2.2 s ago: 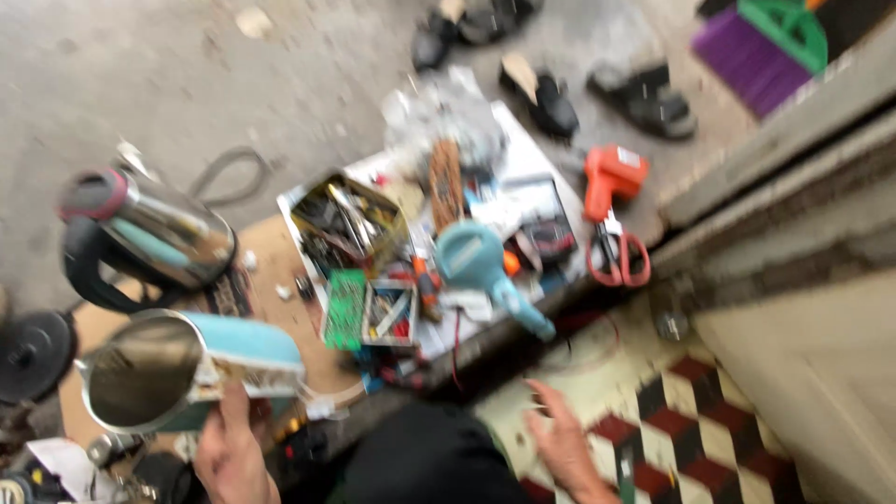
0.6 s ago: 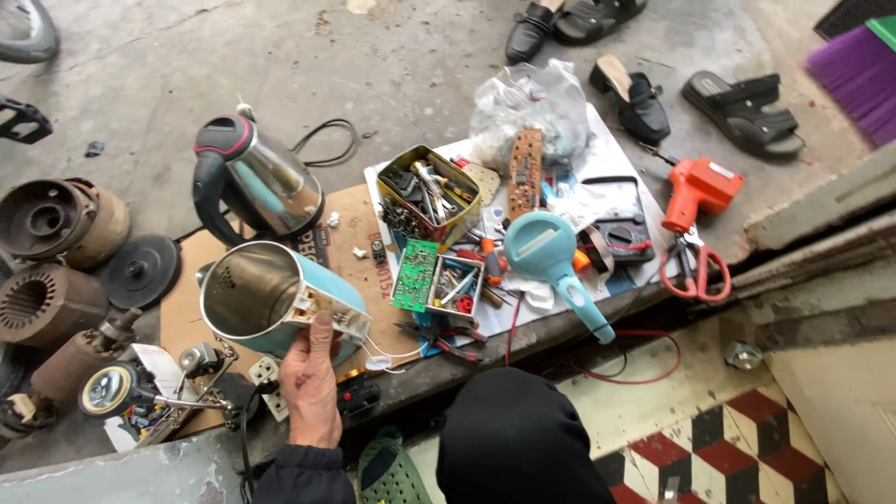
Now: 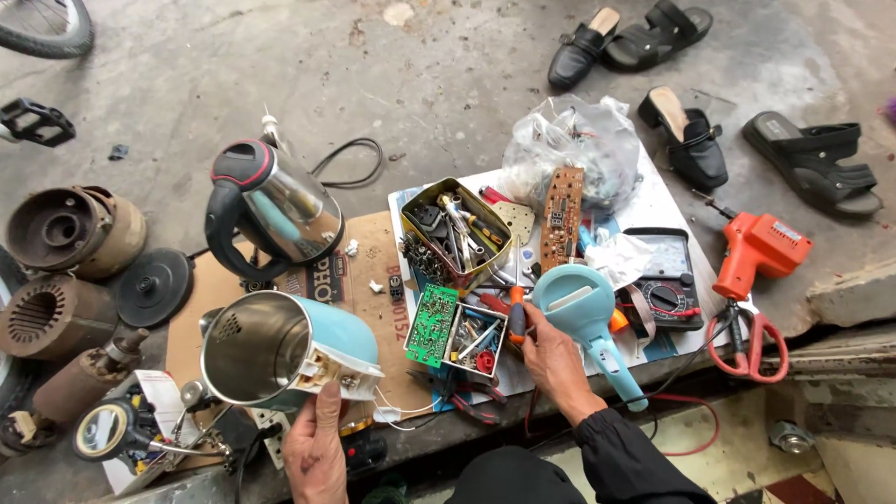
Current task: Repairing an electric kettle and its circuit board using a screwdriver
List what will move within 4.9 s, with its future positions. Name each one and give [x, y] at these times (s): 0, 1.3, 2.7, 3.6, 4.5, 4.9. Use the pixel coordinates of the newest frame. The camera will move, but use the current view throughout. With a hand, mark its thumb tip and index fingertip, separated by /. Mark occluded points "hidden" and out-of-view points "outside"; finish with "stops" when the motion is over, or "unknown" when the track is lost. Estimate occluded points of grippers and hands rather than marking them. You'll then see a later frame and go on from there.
light blue kettle body: [287, 350] [284, 349] [281, 351] [285, 348] [264, 375] [258, 374]
light blue kettle lid with handle: [584, 315] [584, 315] [708, 272] [689, 249] stops
orange-handled screwdriver: [616, 321] [616, 321] [616, 321] [585, 290] [454, 450] [427, 438]
small box of parts: [475, 340] [433, 333] stops
black and orange screwdriver: [517, 316] [482, 309] stops
left hand: [330, 383]/[336, 380] [330, 386]/[333, 372] [327, 384]/[325, 379] [333, 385]/[335, 376] [302, 406]/[341, 394] [309, 403]/[323, 439]
right hand: [530, 338]/[518, 302] [452, 374]/[463, 347] [721, 248]/[723, 241] [597, 311]/[604, 312] [466, 472]/[458, 439] [435, 460]/[426, 428]

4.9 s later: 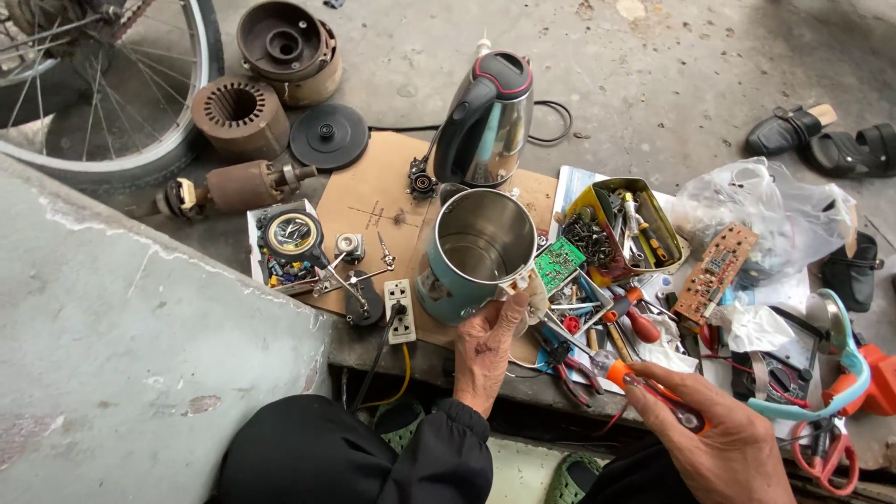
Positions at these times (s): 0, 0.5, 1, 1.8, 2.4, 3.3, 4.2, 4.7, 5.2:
orange-handled screwdriver: [630, 379] [627, 374] [611, 341] [578, 303] [583, 314] [573, 315] [579, 306] [561, 309] [566, 314]
left hand: [521, 301]/[503, 336] [524, 302]/[535, 310] [524, 299]/[529, 316] [515, 297]/[530, 313] [518, 297]/[528, 318] [537, 319]/[526, 317] [534, 317]/[522, 315] stops
right hand: [632, 399]/[624, 371] [631, 392]/[623, 367] [635, 373]/[613, 343] [646, 338]/[578, 307] [600, 340]/[598, 318] [610, 335]/[604, 336] [611, 344]/[590, 308] [602, 358]/[575, 317] [599, 331]/[597, 346]

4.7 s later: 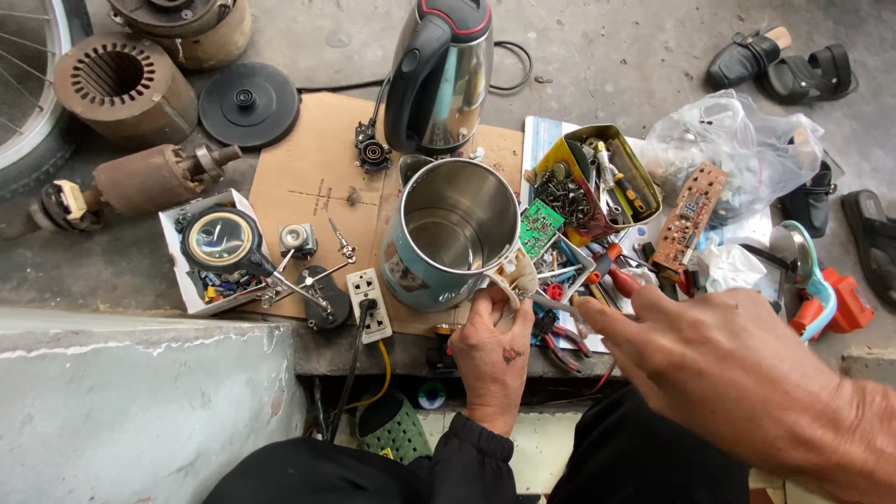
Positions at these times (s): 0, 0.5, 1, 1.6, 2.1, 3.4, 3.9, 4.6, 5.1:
light blue kettle body: [451, 234] [448, 231] [448, 231] [444, 228] [451, 225] [471, 248] [466, 223] [453, 218] [447, 216]
orange-handled screwdriver: [588, 311] [595, 314] [597, 312] [578, 303] [601, 298] [664, 196] [636, 173] [683, 185] [629, 172]
left hand: [525, 299]/[514, 293] [522, 297]/[507, 295] [522, 300]/[509, 298] [520, 296]/[510, 293] [521, 292]/[511, 295] [485, 205]/[474, 189] [472, 173]/[461, 161] [528, 187]/[512, 191] [532, 191]/[515, 196]
right hand: [618, 342]/[582, 298] [615, 314]/[614, 330] [614, 329]/[579, 293] [615, 314]/[601, 305] [600, 305]/[633, 316] [709, 181]/[678, 180] [679, 160]/[656, 168] [753, 157]/[729, 181] [578, 205]/[585, 184]

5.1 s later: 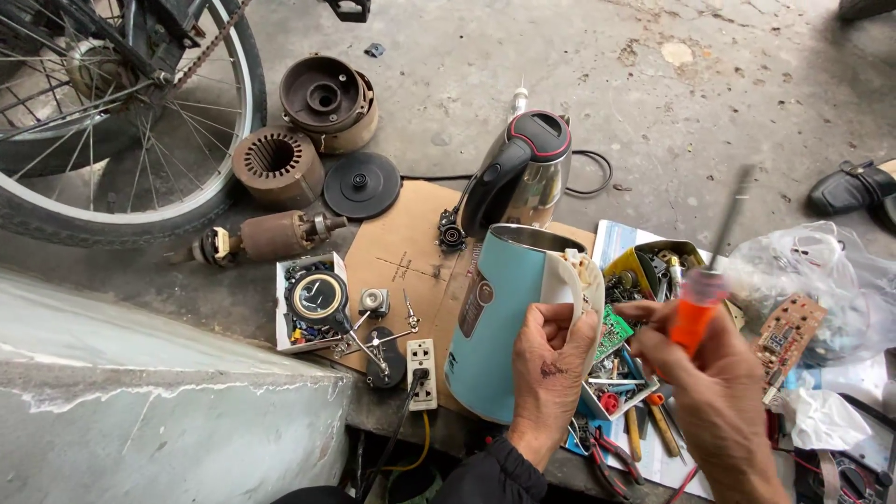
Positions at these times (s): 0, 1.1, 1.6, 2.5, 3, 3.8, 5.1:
light blue kettle body: [511, 319] [507, 333] [493, 273] [499, 342] [502, 343] [500, 346] [502, 333]
orange-handled screwdriver: [693, 316] [629, 318] [747, 336] outside outside outside [647, 438]
left hand: [594, 315]/[578, 312] [597, 337]/[589, 325] [531, 319]/[530, 289] [545, 420]/[539, 395] [547, 422]/[539, 405] [556, 427]/[542, 414] [569, 412]/[561, 409]
right hand: [638, 337]/[646, 318] [606, 332]/[608, 321] [712, 355]/[716, 333] outside outside outside [701, 468]/[632, 425]

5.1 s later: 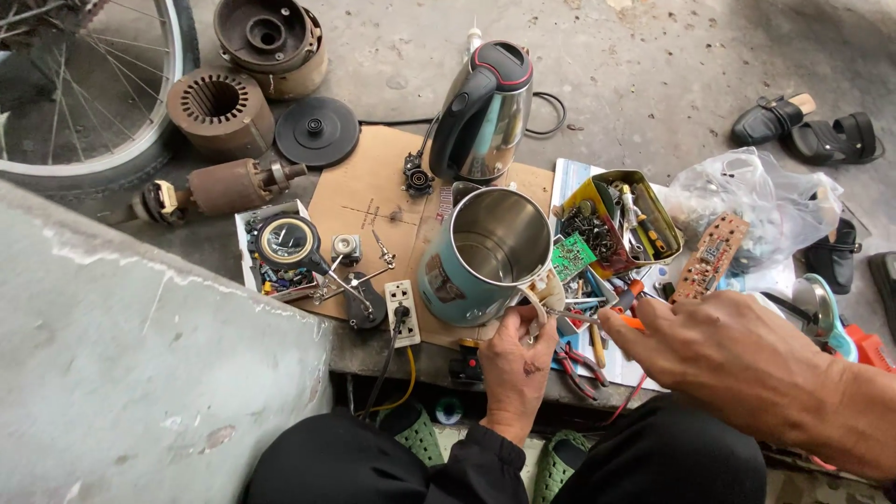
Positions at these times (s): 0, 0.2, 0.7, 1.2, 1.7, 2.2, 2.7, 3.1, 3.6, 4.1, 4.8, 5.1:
right hand: [669, 340]/[612, 314] [626, 340]/[618, 314] [664, 344]/[611, 319] [609, 342]/[621, 335] [614, 343]/[660, 374] [619, 345]/[647, 348] [646, 332]/[654, 338] [667, 340]/[661, 352] [657, 337]/[656, 349] [654, 337]/[653, 346] [621, 333]/[669, 360] [652, 333]/[635, 321]

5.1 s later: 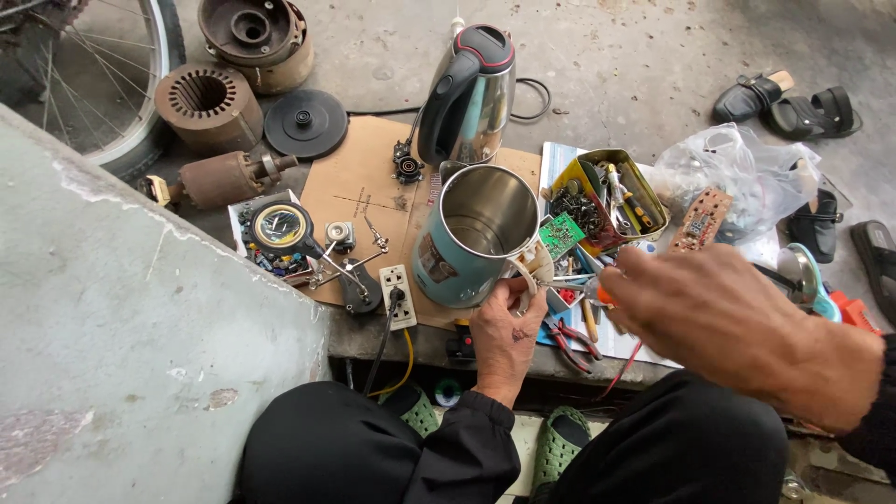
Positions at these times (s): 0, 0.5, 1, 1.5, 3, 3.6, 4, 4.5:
orange-handled screwdriver: [605, 293] [615, 296] [630, 303] [634, 296] [624, 302] [636, 295] [638, 297] [621, 291]
left hand: [541, 291]/[533, 288] [540, 296]/[529, 294] [545, 297]/[533, 298] [544, 295]/[532, 294] [533, 296]/[533, 287] [522, 297]/[521, 282] [520, 289]/[517, 284] [507, 296]/[504, 289]
right hand: [634, 298]/[618, 288] [613, 299]/[658, 293] [630, 296]/[651, 263] [616, 300]/[639, 281] [639, 323]/[621, 314] [616, 291]/[630, 275] [632, 294]/[633, 279] [630, 311]/[633, 305]

